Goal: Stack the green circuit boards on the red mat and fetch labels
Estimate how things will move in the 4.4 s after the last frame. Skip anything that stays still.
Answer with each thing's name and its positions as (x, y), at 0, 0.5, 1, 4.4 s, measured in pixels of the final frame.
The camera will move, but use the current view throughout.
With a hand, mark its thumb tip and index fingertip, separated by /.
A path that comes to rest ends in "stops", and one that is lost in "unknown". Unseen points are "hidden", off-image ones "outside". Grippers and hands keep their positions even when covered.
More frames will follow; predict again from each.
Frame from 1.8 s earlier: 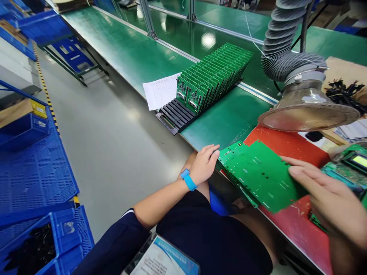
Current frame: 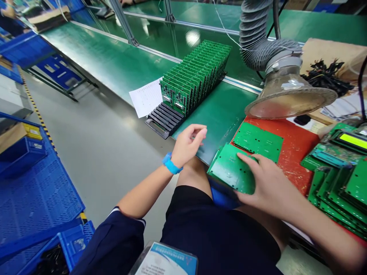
stack of green circuit boards: (232, 170) (245, 172) (236, 174) (270, 135)
left hand: (210, 135)/(210, 132) (222, 180)/(227, 171) (241, 155)/(239, 158) (220, 146)/(218, 144)
right hand: (241, 184)/(244, 151) (258, 151)/(263, 124) (237, 195)/(251, 177) (235, 177)/(231, 155)

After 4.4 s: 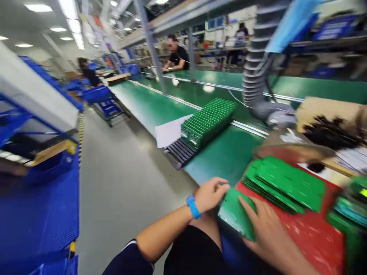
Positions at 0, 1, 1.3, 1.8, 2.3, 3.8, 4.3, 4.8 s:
stack of green circuit boards: (282, 185) (285, 184) (294, 193) (282, 209) (285, 215) (317, 260) (273, 199) (275, 202)
stack of green circuit boards: (354, 244) (354, 244) (354, 244) (354, 244) (354, 244) (354, 244) (354, 244) outside
left hand: (230, 187)/(229, 184) (271, 160)/(264, 171) (273, 182)/(265, 174) (267, 242)/(239, 172) (266, 259)/(245, 179) (248, 231)/(255, 208) (268, 203)/(254, 191) outside/(364, 240)
right hand: (248, 229)/(242, 200) (308, 180)/(305, 182) (309, 201)/(314, 190) (282, 237)/(330, 207) (283, 246)/(340, 219) unknown

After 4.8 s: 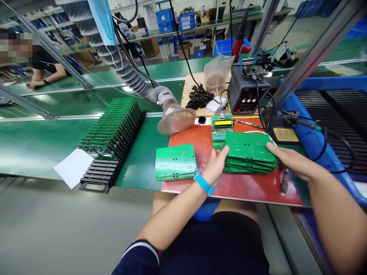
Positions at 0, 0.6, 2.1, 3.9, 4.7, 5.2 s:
stack of green circuit boards: (175, 163) (175, 163) (175, 163) (175, 163) (185, 168) (186, 170)
stack of green circuit boards: (249, 153) (251, 160) (254, 166) (240, 167) (225, 163) (226, 164)
left hand: (232, 149)/(219, 149) (239, 177)/(216, 145) (250, 197)/(220, 152) (207, 202)/(206, 181) (169, 164)/(174, 158) (189, 196)/(179, 148)

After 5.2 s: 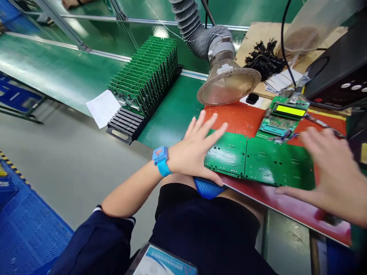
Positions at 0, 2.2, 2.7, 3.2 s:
left hand: (223, 184)/(222, 124) (216, 175)/(239, 156) (320, 270)/outside unknown

